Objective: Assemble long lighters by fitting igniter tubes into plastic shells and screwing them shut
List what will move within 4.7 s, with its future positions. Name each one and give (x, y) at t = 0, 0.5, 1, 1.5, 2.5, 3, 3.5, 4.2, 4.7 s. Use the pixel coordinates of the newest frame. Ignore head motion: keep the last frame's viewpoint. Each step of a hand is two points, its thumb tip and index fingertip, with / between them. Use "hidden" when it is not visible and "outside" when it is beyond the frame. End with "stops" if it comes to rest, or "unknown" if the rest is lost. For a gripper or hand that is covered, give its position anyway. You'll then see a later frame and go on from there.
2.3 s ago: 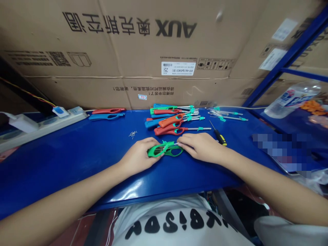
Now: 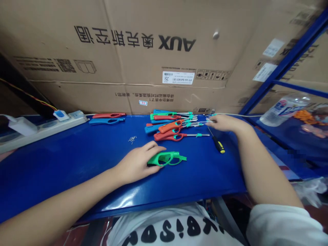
green lighter shell half: (161, 159) (171, 160) (120, 161) (106, 127) (102, 127) stops
green lighter shell half: (172, 161) (173, 163) (122, 164) (107, 129) (103, 129) stops
orange lighter shell: (170, 126) (170, 126) (170, 126) (167, 124) (163, 157) (161, 158) (162, 158) (163, 160) (162, 157)
left hand: (159, 165)/(166, 152) (161, 165)/(167, 159) (99, 160)/(117, 158) (96, 126)/(105, 125) (159, 161)/(163, 156) (161, 162)/(163, 157) (161, 163)/(164, 157) (161, 165)/(164, 158) (164, 163)/(164, 156)

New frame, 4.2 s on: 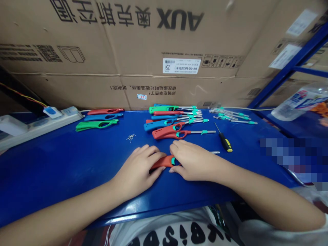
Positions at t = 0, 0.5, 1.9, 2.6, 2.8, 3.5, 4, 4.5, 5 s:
orange lighter shell: (165, 162) (164, 159) (160, 146) (155, 150) (156, 151) (132, 128) (149, 147) (154, 152) (153, 151)
metal igniter tube with wires: (215, 152) hidden (172, 148) (172, 143) (171, 144) (180, 112) (166, 147) (168, 165) (182, 146)
left hand: (163, 167)/(166, 159) (166, 165)/(166, 157) (162, 153)/(161, 146) (162, 157)/(156, 153) (160, 154)/(151, 157) (151, 134)/(146, 136) (164, 158)/(164, 145) (162, 162)/(158, 158) (159, 161)/(156, 156)
right hand: (171, 170)/(174, 159) (172, 168)/(173, 154) (178, 151)/(178, 150) (175, 146)/(176, 146) (176, 143)/(179, 146) (184, 115)/(191, 125) (174, 155)/(175, 156) (177, 171)/(175, 167) (186, 149)/(182, 146)

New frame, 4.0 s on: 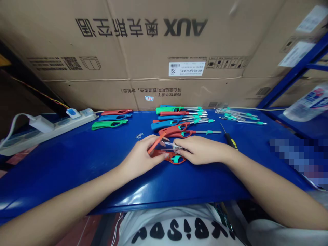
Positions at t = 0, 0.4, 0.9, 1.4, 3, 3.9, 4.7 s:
orange lighter shell: (156, 143) (161, 149) (160, 148) (172, 152) (119, 109) (115, 110) (115, 110)
orange lighter shell half: (173, 158) (173, 158) (168, 158) (171, 157) (119, 111) hidden hidden
metal igniter tube with wires: (172, 145) (173, 161) (187, 144) (227, 112) hidden hidden hidden
red lighter shell: (176, 133) (176, 133) (176, 133) (176, 133) (164, 172) (170, 154) (170, 154)
metal igniter tube with wires: (209, 132) (209, 132) (209, 132) (209, 132) (217, 152) (213, 144) (215, 148)
left hand: (170, 154)/(170, 143) (168, 159)/(164, 155) (165, 157)/(162, 153) (169, 161)/(173, 151) (114, 109)/(118, 108) (169, 157)/(175, 151) (170, 156)/(175, 151)
right hand: (179, 153)/(180, 154) (182, 168)/(180, 164) (190, 146)/(186, 144) (232, 111)/(230, 112) (178, 181)/(175, 163) (175, 160)/(176, 150) (173, 161)/(177, 152)

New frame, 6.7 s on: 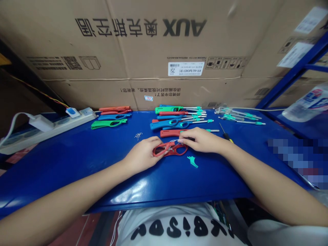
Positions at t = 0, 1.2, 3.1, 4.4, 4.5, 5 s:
red lighter shell: (164, 148) (154, 137) (118, 111) (110, 114) stops
red lighter shell half: (174, 151) (154, 162) (120, 114) hidden hidden hidden
metal igniter tube with wires: (178, 141) (171, 138) hidden hidden hidden hidden
red lighter shell: (173, 133) hidden (171, 137) (170, 153) stops
metal igniter tube with wires: (210, 131) (210, 131) hidden (210, 142) (210, 142) (198, 140)
left hand: (168, 151)/(164, 152) (176, 144)/(171, 146) (116, 117)/(119, 110) (167, 158)/(172, 152) (167, 158)/(172, 153) (168, 160)/(172, 153)
right hand: (179, 142)/(184, 147) (165, 151)/(171, 141) (178, 142)/(181, 136) (173, 162)/(177, 149) (173, 162)/(177, 151) (171, 165)/(177, 153)

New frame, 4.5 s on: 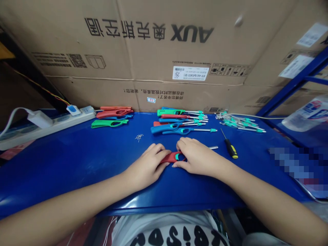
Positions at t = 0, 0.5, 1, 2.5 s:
red lighter shell: (172, 157) (170, 159) (170, 148) (151, 129)
metal igniter tube with wires: (214, 148) (201, 145) (189, 142) (180, 128)
left hand: (168, 162)/(174, 157) (169, 164)/(173, 156) (170, 156)/(170, 149) (166, 140)/(161, 141)
right hand: (174, 166)/(179, 155) (172, 170)/(178, 157) (181, 148)/(183, 149) (185, 131)/(187, 137)

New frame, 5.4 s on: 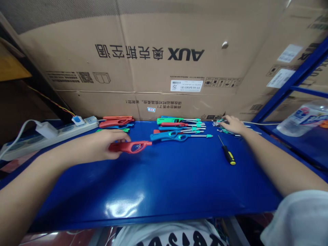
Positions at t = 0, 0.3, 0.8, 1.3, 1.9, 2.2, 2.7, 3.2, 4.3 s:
red lighter shell: (129, 146) (111, 128) (114, 128) (111, 128) stops
red lighter shell half: (130, 149) (112, 130) (115, 130) hidden hidden hidden hidden hidden hidden
blue long lighter: (169, 137) (169, 137) (169, 137) (169, 137) (170, 146) (170, 159) (173, 161) (173, 163) (161, 148)
left hand: (118, 150)/(128, 146) (110, 134)/(110, 126) (106, 131)/(112, 127) (142, 135)/(143, 131) (162, 150)/(168, 144) (164, 163)/(169, 157) (168, 165)/(171, 159) (169, 168)/(172, 160) (162, 154)/(162, 150)

